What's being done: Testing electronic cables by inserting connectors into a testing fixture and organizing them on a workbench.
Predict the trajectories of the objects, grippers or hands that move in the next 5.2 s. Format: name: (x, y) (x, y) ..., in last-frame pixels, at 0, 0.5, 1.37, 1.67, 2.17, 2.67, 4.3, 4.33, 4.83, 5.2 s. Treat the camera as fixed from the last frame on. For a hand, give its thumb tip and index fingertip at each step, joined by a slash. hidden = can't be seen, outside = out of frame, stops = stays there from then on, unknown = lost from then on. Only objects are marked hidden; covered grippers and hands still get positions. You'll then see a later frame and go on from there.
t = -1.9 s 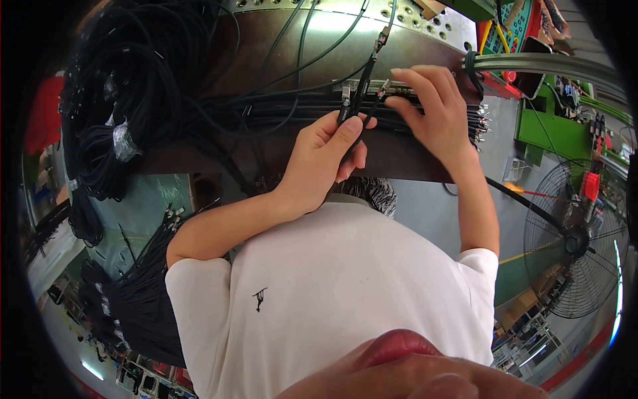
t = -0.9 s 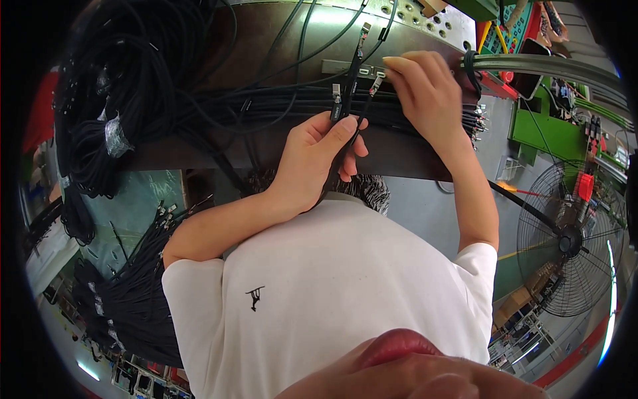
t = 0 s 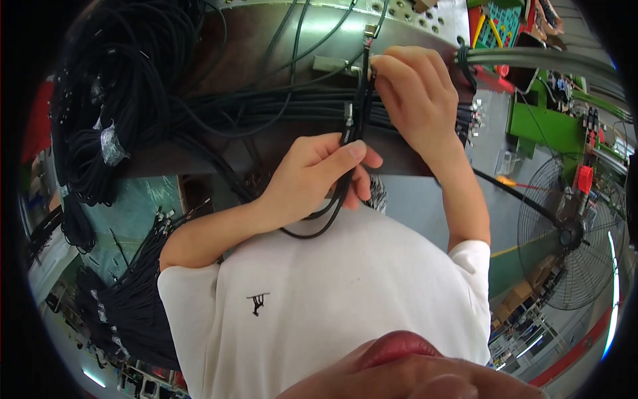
bunch of black cables with metal connectors: (353, 140) (354, 141) (364, 144) (384, 147) (384, 175) (376, 140) (325, 19) (327, 19) (342, 17) (339, 18)
bunch of black cables with molded plugs: (314, 35) (314, 35) (314, 35) (314, 35) (314, 35) (354, 4) hidden hidden hidden hidden
left hand: (354, 135)/(371, 158) (360, 141)/(366, 159) (353, 93)/(370, 113) (377, 145)/(371, 166) (408, 151)/(412, 129) outside outside outside outside outside
right hand: (379, 70)/(377, 56) (379, 75)/(381, 67) (407, 85)/(409, 74) (444, 82)/(449, 74) (420, 87)/(418, 78) outside outside outside outside outside

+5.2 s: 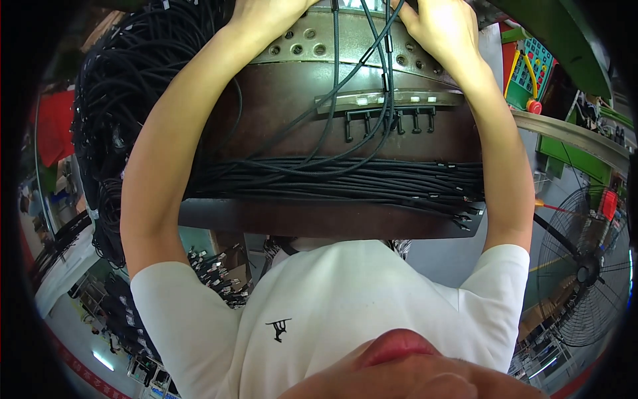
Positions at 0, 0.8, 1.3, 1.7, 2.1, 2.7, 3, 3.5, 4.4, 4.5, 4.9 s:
bunch of black cables with metal connectors: (364, 65) (358, 107) stops
bunch of black cables with metal connectors: hidden hidden hidden hidden hidden hidden hidden hidden (488, 217) (486, 223) (406, 206)
slotted metal fixture bar: (391, 99) (391, 99) (391, 99) (391, 99) (391, 99) (391, 99) (373, 72) (421, 121) stops
left hand: outside (252, 209)/(251, 202) (250, 196)/(247, 190) (257, 203)/(251, 193) (403, 217)/(405, 162) (259, 150)/(257, 135) (284, 174)/(289, 144) (294, 160)/(293, 142) (478, 228)/(462, 233) (477, 240)/(460, 242) (401, 223)/(403, 229)
right hand: outside (435, 215)/(441, 202) (439, 208)/(441, 197) (438, 218)/(445, 208) (432, 116)/(451, 87) (523, 169)/(536, 154) (402, 77)/(404, 59) (475, 170)/(472, 152) (437, 250)/(431, 227) (489, 267)/(471, 209) (448, 195)/(415, 166)

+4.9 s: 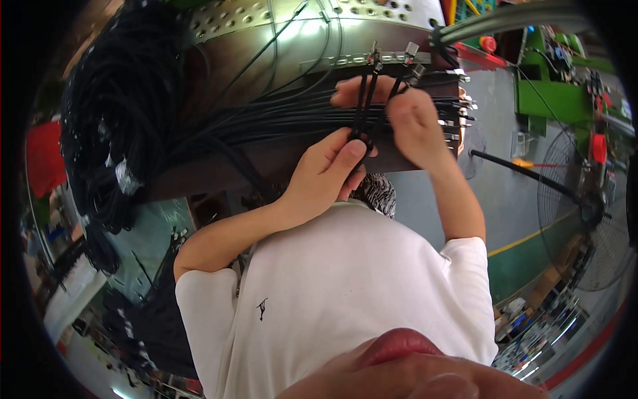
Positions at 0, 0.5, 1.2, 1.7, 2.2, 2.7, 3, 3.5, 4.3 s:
bunch of black cables with metal connectors: (364, 130) (339, 144) (346, 157) (313, 151) (305, 153) (313, 155) (315, 157) (321, 155) (356, 151)
left hand: (362, 145)/(369, 158) (333, 154)/(344, 159) (336, 168)/(352, 144) (314, 154)/(329, 165) (298, 143)/(312, 159) (307, 145)/(320, 164) (318, 144)/(333, 169) (319, 151)/(333, 187) (367, 136)/(370, 185)
right hand: (390, 89)/(357, 82) (366, 78)/(364, 65) (397, 106)/(382, 88) (347, 91)/(336, 80) (334, 87)/(333, 84) (340, 88)/(337, 79) (351, 83)/(349, 73) (347, 91)/(346, 85) (384, 87)/(378, 76)

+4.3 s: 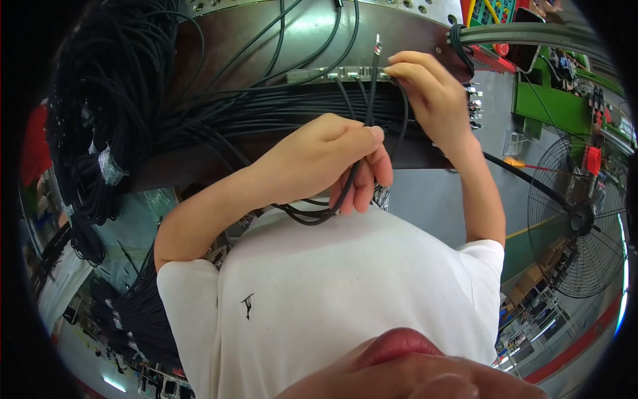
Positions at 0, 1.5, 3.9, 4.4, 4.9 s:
bunch of black cables with metal connectors: (309, 38) outside hidden hidden hidden
bunch of black cables with metal connectors: (364, 145) (382, 141) outside (342, 6) (340, 2)
left hand: (382, 132)/(379, 184) outside outside outside outside
right hand: (398, 78)/(395, 66) outside outside outside outside

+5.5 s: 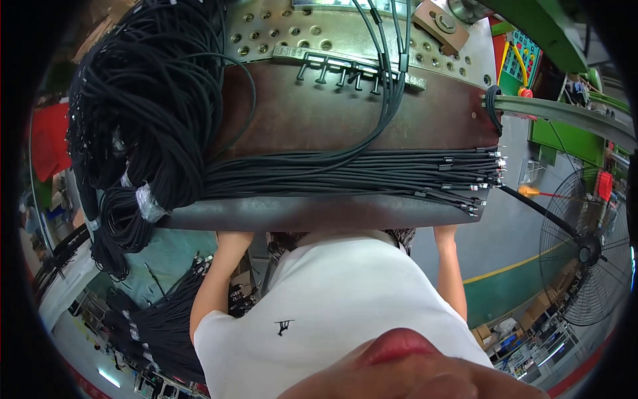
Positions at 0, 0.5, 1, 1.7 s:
bunch of black cables with metal connectors: (393, 65) (393, 65) (393, 65) (355, 99)
slotted metal fixture bar: (351, 64) (351, 64) (351, 64) (388, 83)
black branched plastic runner: (340, 72) (340, 72) (340, 72) (413, 81)
left hand: (253, 212)/(250, 204) (252, 202)/(251, 195) (406, 236)/(421, 204) (340, 113)/(338, 72)
right hand: (432, 203)/(437, 192) (439, 199)/(440, 188) (397, 107)/(411, 62) (437, 84)/(442, 73)

